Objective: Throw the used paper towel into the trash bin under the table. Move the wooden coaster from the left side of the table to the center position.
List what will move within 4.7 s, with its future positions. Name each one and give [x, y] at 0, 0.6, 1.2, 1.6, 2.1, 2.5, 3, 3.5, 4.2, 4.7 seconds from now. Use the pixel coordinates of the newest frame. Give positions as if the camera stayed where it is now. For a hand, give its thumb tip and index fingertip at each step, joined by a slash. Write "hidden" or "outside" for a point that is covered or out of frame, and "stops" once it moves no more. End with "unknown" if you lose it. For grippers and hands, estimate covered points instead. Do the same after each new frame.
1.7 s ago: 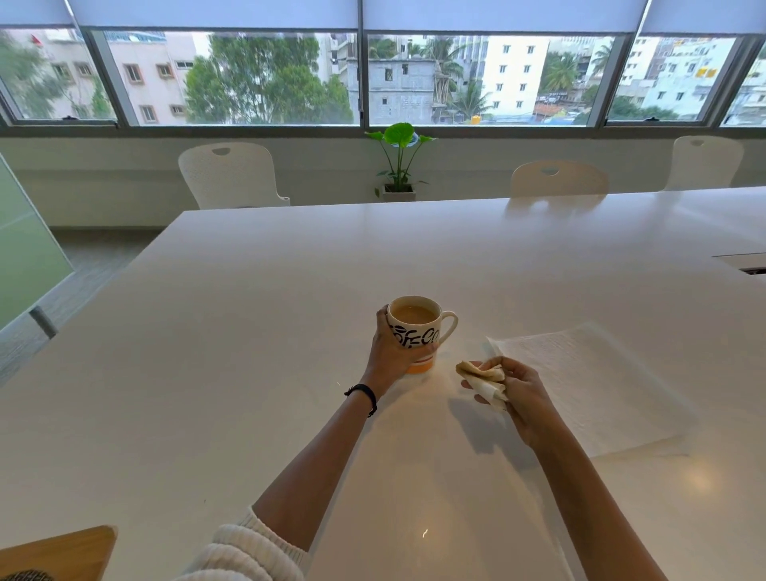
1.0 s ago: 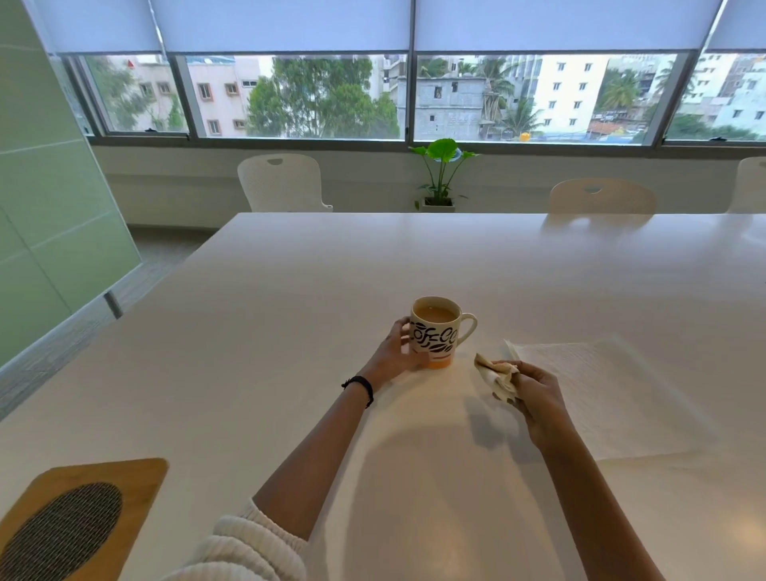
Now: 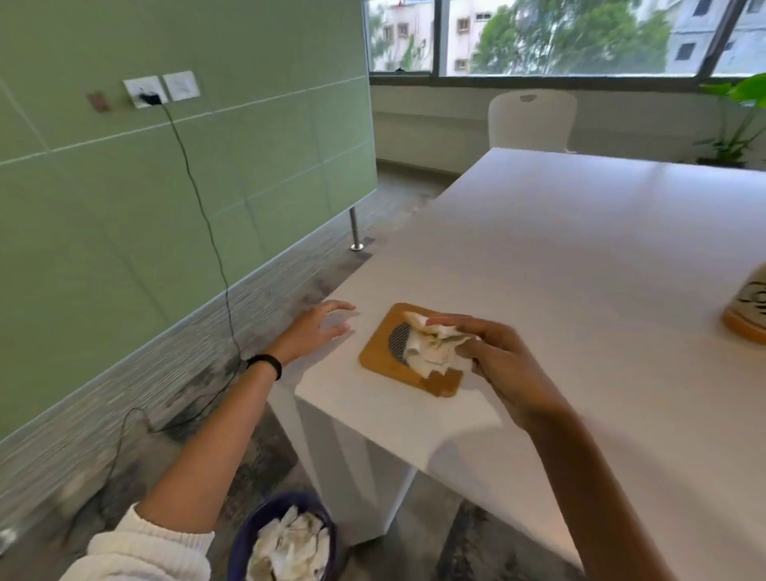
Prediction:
crumpled stained paper towel: [431, 344] [318, 547] hidden hidden hidden hidden hidden hidden hidden hidden
wooden coaster with mesh center: [409, 347] [409, 347] [409, 347] [409, 347] [417, 346] [415, 346] [416, 347] [416, 346] [434, 347] [538, 371]
left hand: [349, 327]/[352, 310] [317, 339]/[328, 333] [319, 341]/[329, 335] [320, 338]/[330, 332] [396, 322]/[390, 304] [402, 315]/[382, 311] [401, 312]/[380, 310] [399, 310]/[387, 310] [413, 305]/[409, 302] [506, 320]/[509, 309]
right hand: [457, 350]/[428, 325] [332, 547]/[332, 540] [262, 509]/[260, 504] [306, 450]/[289, 443] [438, 382]/[418, 370] [476, 369]/[467, 348] [465, 361]/[449, 343] [475, 351]/[462, 338] [509, 352]/[493, 343] [621, 362]/[607, 357]

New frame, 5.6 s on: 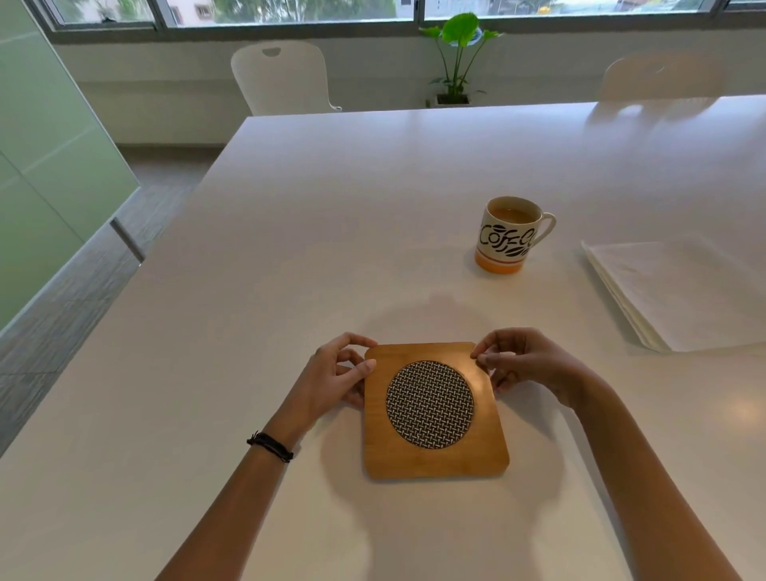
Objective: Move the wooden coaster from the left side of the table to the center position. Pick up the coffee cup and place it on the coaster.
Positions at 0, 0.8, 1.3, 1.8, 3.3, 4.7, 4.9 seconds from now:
white and orange coffee mug: [506, 235] [506, 235] [506, 235] [506, 235] [473, 248] [432, 362] [430, 368]
left hand: [376, 361]/[378, 345] [374, 360]/[379, 347] [401, 322]/[410, 307] [488, 274]/[465, 239] [482, 266]/[465, 217] [440, 391]/[423, 315] [438, 398]/[423, 321]
right hand: [476, 361]/[471, 359] [492, 345]/[480, 346] [514, 321]/[504, 321] [572, 264]/[565, 253] [524, 237]/[514, 238] [501, 353]/[481, 350] [499, 358]/[476, 355]

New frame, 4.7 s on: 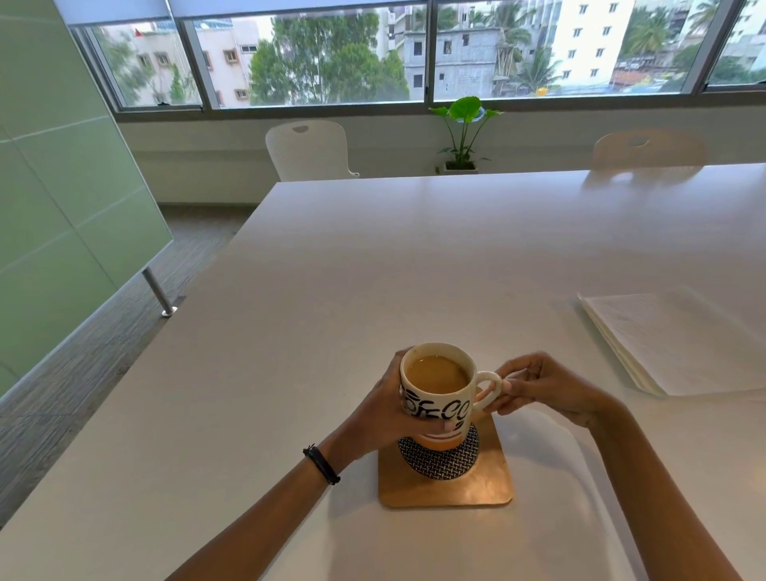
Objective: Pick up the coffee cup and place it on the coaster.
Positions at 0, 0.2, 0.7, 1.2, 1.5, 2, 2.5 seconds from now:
left hand: [445, 424]/[430, 353] [444, 431]/[430, 358] [447, 441]/[432, 362] [453, 443]/[431, 362] [453, 441]/[432, 356] [454, 441]/[434, 360] [449, 446]/[432, 365]
right hand: [498, 385]/[482, 385] [497, 391]/[478, 391] [498, 399]/[479, 394] [505, 400]/[487, 391] [494, 397]/[483, 396] stops

